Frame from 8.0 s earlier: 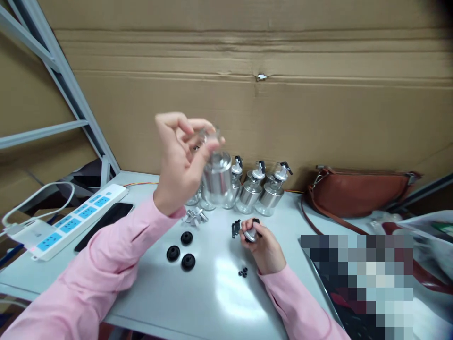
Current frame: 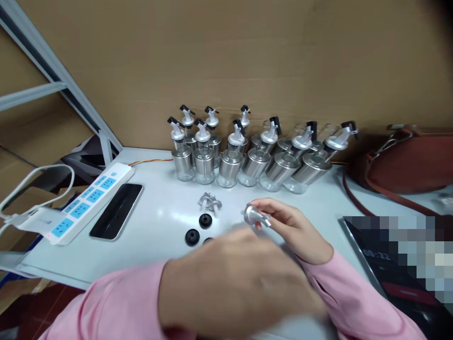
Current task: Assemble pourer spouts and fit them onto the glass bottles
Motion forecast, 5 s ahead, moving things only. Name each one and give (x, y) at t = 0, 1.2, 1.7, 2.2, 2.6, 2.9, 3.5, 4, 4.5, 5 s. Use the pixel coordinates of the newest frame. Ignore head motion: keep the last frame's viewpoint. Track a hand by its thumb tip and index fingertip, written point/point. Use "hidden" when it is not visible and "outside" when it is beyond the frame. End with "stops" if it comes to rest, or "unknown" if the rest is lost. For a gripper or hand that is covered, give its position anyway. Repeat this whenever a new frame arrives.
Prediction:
silver spout body: (255, 217) (246, 236) (247, 235) (244, 233) (243, 231) (244, 231) (247, 233) (248, 234) (250, 233) (253, 237)
small black nozzle cap: hidden hidden hidden (264, 234) (257, 223) (255, 220) (256, 221) (258, 223) (260, 223) (262, 227)
right hand: (256, 215)/(249, 209) (266, 261)/(263, 250) (254, 246)/(256, 235) (266, 237)/(262, 235) (259, 224)/(256, 225) (255, 221)/(253, 216) (256, 224)/(257, 220) (258, 226)/(259, 223) (261, 222)/(246, 225) (264, 225)/(249, 227)

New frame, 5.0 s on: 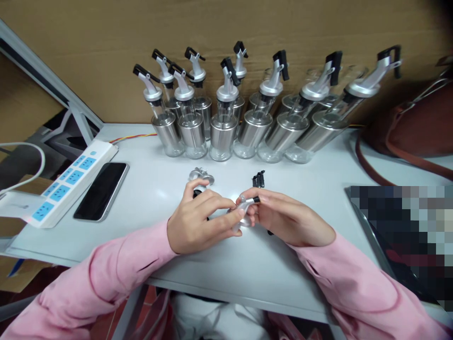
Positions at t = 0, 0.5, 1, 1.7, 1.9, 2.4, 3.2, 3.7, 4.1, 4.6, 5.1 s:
silver spout body: (245, 212) (244, 212) (237, 207) (232, 204) (234, 206) (234, 207) (238, 213) (249, 206) (248, 205) (257, 205) (256, 216)
small black nozzle cap: (256, 199) (255, 200) (244, 189) (238, 185) (241, 188) (242, 190) (251, 196) hidden hidden hidden hidden
black ribbed rubber stopper: hidden hidden hidden hidden hidden hidden hidden (201, 223) (201, 222) (233, 216) (232, 212)
left hand: (242, 227)/(240, 215) (243, 231)/(241, 216) (244, 224)/(231, 206) (241, 218)/(228, 204) (242, 220)/(229, 208) (243, 225)/(230, 209) (245, 228)/(238, 210) (208, 245)/(213, 216) (201, 227)/(207, 222) (239, 226)/(231, 219) (235, 222)/(227, 218)
right hand: (259, 197)/(241, 200) (257, 200)/(243, 202) (249, 201)/(245, 209) (236, 225)/(242, 232) (235, 225)/(242, 232) (235, 228)/(242, 237) (242, 210)/(240, 203) (253, 192)/(251, 199) (252, 193)/(250, 200) (259, 190)/(251, 195) (257, 199)/(247, 206)

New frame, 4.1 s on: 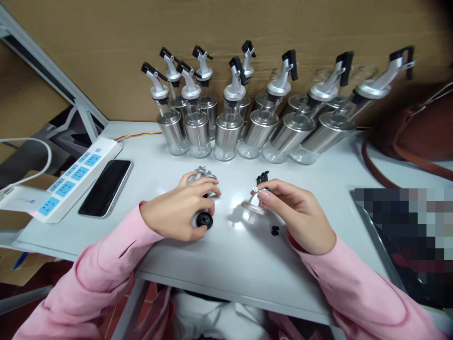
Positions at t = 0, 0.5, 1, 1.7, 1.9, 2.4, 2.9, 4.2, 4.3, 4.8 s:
silver spout body: (253, 205) (263, 205) (262, 216) (262, 204) (267, 191) (251, 200) (246, 199) stops
black ribbed rubber stopper: (205, 221) (238, 216) (237, 212) (242, 211) (244, 215) (243, 211) (240, 212) stops
left hand: (205, 226)/(211, 221) (244, 225)/(236, 218) (240, 222)/(232, 217) (238, 220)/(236, 215) (240, 223)/(238, 218) (239, 219)/(237, 211) (242, 223)/(245, 196) (245, 224)/(244, 197) stops
right hand: (258, 194)/(255, 200) (266, 190)/(257, 195) (263, 199)/(252, 206) (270, 188)/(260, 194) (275, 180)/(268, 184) (258, 192)/(256, 191) (249, 212)/(248, 180) (246, 214)/(242, 199) stops

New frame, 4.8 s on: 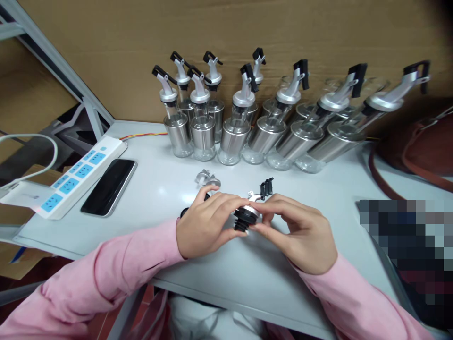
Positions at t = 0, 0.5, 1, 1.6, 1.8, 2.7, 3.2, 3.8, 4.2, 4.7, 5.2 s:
silver spout body: (250, 205) (250, 205) (247, 204) (246, 207) (246, 209) (248, 212) (244, 213) (241, 216) (240, 217) (237, 225) (240, 225)
black ribbed rubber stopper: (243, 219) (244, 218) (243, 216) (242, 218) (243, 220) (244, 221) (243, 223) (242, 227) (242, 229) (239, 237) (241, 236)
left hand: (251, 234)/(248, 204) (251, 234)/(248, 205) (248, 229)/(244, 205) (249, 230)/(244, 209) (249, 231)/(245, 210) (250, 231)/(248, 208) (250, 239)/(248, 203) (235, 234)/(229, 227) (235, 237)/(227, 232) (233, 242)/(233, 233) (234, 238)/(229, 234)
right hand: (252, 223)/(248, 208) (251, 222)/(247, 208) (250, 225)/(246, 208) (242, 232)/(246, 212) (239, 236)/(248, 215) (240, 238)/(256, 218) (247, 230)/(242, 212) (249, 236)/(234, 214) (251, 239)/(235, 219) (250, 246)/(237, 231) (251, 244)/(242, 233)

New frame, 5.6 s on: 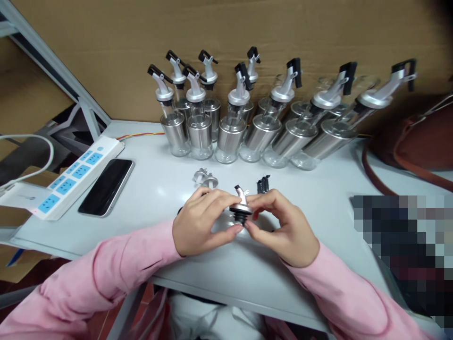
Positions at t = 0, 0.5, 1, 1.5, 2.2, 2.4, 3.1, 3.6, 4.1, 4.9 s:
silver spout body: (241, 204) (234, 205) (229, 209) (224, 213) (234, 214) (235, 214) (237, 217) (237, 217) (235, 228) (234, 227)
small black nozzle cap: (237, 188) (233, 191) (233, 193) (233, 203) (240, 200) (241, 200) hidden hidden (242, 211) (243, 210)
black ribbed rubber stopper: (240, 215) (229, 218) (221, 217) (223, 217) (225, 217) (225, 218) (228, 223) (228, 224) (225, 233) (224, 232)
black L-shaped flip lever: (259, 186) (259, 186) (244, 202) (247, 207) (250, 196) (247, 199) (249, 204) (248, 205) (251, 218) (247, 218)
left hand: (240, 224)/(242, 203) (230, 221)/(240, 213) (221, 224)/(230, 215) (215, 222)/(234, 196) (229, 224)/(240, 183) (229, 225)/(239, 182) (230, 225)/(250, 196) (230, 224)/(248, 200) (230, 240)/(248, 205) (227, 235)/(247, 194)
right hand: (246, 221)/(252, 212) (252, 203)/(254, 213) (249, 206)/(244, 205) (250, 211)/(251, 213) (251, 205)/(258, 204) (248, 209)/(256, 206) (243, 221)/(251, 205) (243, 220)/(251, 207) (253, 224)/(240, 225) (246, 224)/(246, 223)

